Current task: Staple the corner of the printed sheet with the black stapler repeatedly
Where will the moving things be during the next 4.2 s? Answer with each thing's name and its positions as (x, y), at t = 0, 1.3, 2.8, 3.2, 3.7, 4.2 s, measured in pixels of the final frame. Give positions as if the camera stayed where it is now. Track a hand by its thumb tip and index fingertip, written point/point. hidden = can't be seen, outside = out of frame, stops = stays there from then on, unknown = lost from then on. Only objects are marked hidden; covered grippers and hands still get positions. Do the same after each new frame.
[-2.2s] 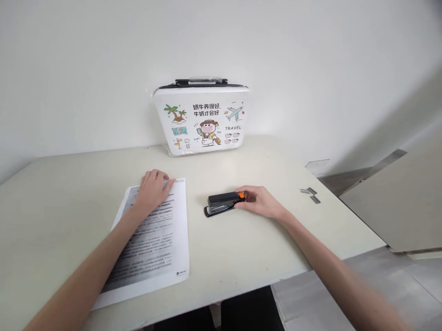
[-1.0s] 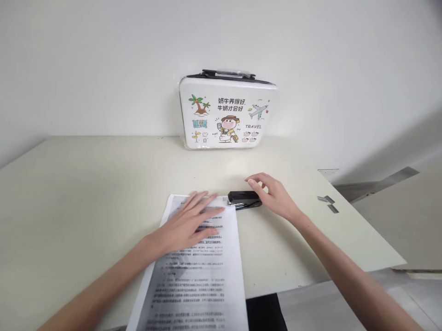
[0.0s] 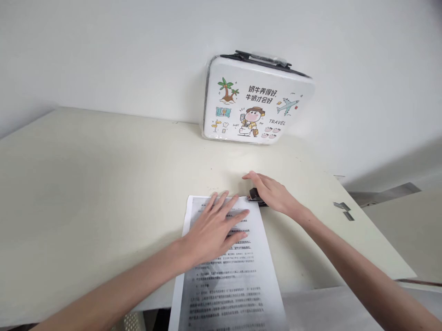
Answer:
black stapler: (257, 196) (250, 197) (283, 217) (312, 235) (330, 226) (347, 220)
printed paper sheet: (227, 265) (226, 263) (219, 260) (226, 257) (251, 236) (305, 193)
left hand: (249, 237)/(249, 214) (248, 236)/(250, 214) (240, 231)/(245, 212) (216, 236)/(231, 214) (219, 241)/(232, 205) (293, 196)/(285, 172)
right hand: (251, 172)/(242, 183) (246, 177)/(242, 183) (296, 203)/(299, 224) (316, 242)/(312, 231) (335, 233)/(327, 229) (354, 228)/(340, 217)

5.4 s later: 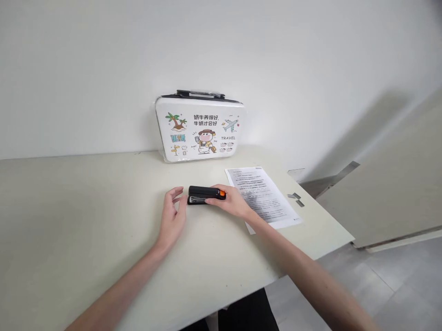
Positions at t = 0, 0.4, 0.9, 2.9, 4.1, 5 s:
black stapler: (207, 195) (200, 194) (198, 195) (195, 194) (150, 182) (152, 176)
short staple strip: hidden hidden hidden hidden (167, 210) (228, 196)
left hand: (184, 195)/(182, 190) (182, 195)/(179, 190) (164, 191)/(164, 186) (175, 200)/(169, 184) (164, 199)/(174, 197) (178, 194)/(192, 193)
right hand: (206, 201)/(206, 194) (200, 201)/(199, 193) (215, 186)/(208, 190) (208, 199)/(203, 196) (152, 186)/(160, 179) (229, 199)/(230, 199)

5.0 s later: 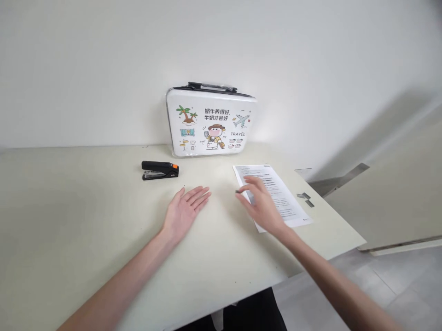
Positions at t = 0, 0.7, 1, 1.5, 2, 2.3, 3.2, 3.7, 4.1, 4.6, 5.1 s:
printed paper sheet: (269, 194) (269, 194) (269, 194) (269, 194) (270, 193) (272, 193) (217, 236) (200, 243) (167, 249) (159, 247) (159, 249)
bunch of staple strips: (305, 199) (305, 199) (305, 199) (305, 199) (305, 199) (305, 199) (305, 199) (305, 199) (305, 199) (305, 199) (245, 170)
short staple strip: (238, 191) (292, 187) (298, 187) (298, 187) (298, 187) (298, 187) (298, 187) (298, 187) (298, 187) (298, 187) hidden
left hand: (187, 188)/(202, 187) (192, 186)/(203, 190) (203, 191)/(207, 193) (208, 192)/(211, 197) (207, 192)/(210, 198) (206, 192)/(210, 199) (220, 215)/(220, 202) (208, 225)/(212, 201) (178, 230)/(185, 205) (172, 229)/(179, 205) (172, 229)/(180, 207)
right hand: (239, 195)/(239, 194) (290, 189)/(287, 188) (262, 229)/(254, 223) (257, 224)/(259, 203) (254, 225)/(257, 205) (254, 226)/(257, 205) (226, 296)/(225, 252) (259, 278)/(249, 248) (243, 291)/(228, 260) (304, 211)/(315, 199) (244, 180)/(242, 173)

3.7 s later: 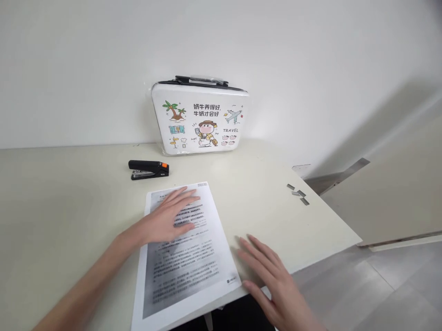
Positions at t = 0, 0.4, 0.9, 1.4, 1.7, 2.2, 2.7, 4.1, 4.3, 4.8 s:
printed paper sheet: (182, 248) (148, 255) (139, 253) (140, 256) stops
bunch of staple strips: (300, 196) (300, 196) (300, 196) (237, 169) (195, 162) (191, 168) (172, 173) (179, 181) stops
left hand: (195, 227)/(200, 202) (164, 233)/(173, 207) (159, 232)/(167, 207) (159, 232)/(168, 209) (159, 233)/(168, 210) (159, 235)/(168, 212) (159, 235)/(169, 212) (161, 231)/(168, 212) (160, 228)/(166, 211) (158, 229)/(164, 214)
right hand: (245, 282)/(236, 252) (227, 297)/(212, 265) (297, 210)/(309, 197) (236, 179)/(235, 171) (196, 177)/(192, 168) (187, 170)/(186, 165) (174, 170)/(170, 170) (188, 181)/(184, 174) (188, 182)/(184, 175) (188, 186)/(186, 177)

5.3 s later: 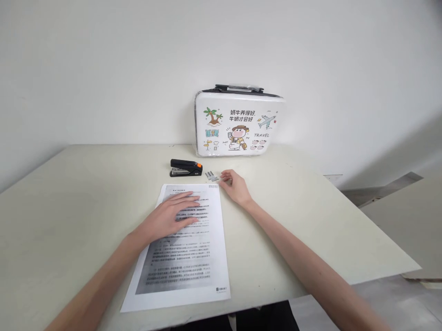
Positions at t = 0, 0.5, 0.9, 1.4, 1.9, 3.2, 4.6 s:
black stapler: (186, 168) (186, 168) (186, 168) (188, 166) (206, 160) (265, 208) (265, 210)
left hand: (197, 220)/(200, 208) (181, 196)/(182, 195) (176, 175)/(175, 175) (187, 166)/(182, 161) (206, 163)/(200, 156) (253, 215)/(248, 213) (223, 176)/(221, 180)
right hand: (220, 182)/(222, 175) (266, 187)/(264, 188) (265, 188)/(262, 189) (266, 189)/(262, 190) (267, 188)/(263, 188) (274, 187)/(267, 194) (273, 191)/(265, 199)

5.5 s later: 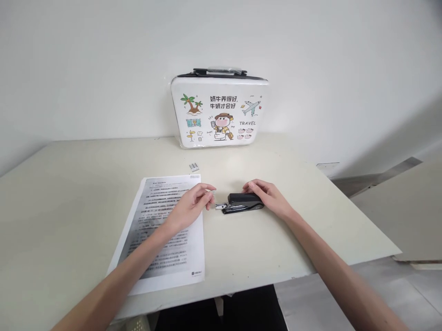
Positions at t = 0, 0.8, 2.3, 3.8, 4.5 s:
black stapler: (243, 202) (244, 201) (242, 212) (245, 209) (233, 210)
printed paper sheet: (162, 228) (162, 228) (169, 227) (196, 273) (202, 273)
short staple strip: (211, 192) (220, 203) hidden hidden hidden
left hand: (214, 194)/(217, 193) (223, 205)/(224, 204) (193, 187)/(191, 183) (200, 210)/(200, 204) (226, 251)/(231, 224)
right hand: (249, 183)/(244, 192) (248, 182)/(244, 192) (245, 189)/(244, 204) (247, 191)/(248, 204) (221, 188)/(220, 198)

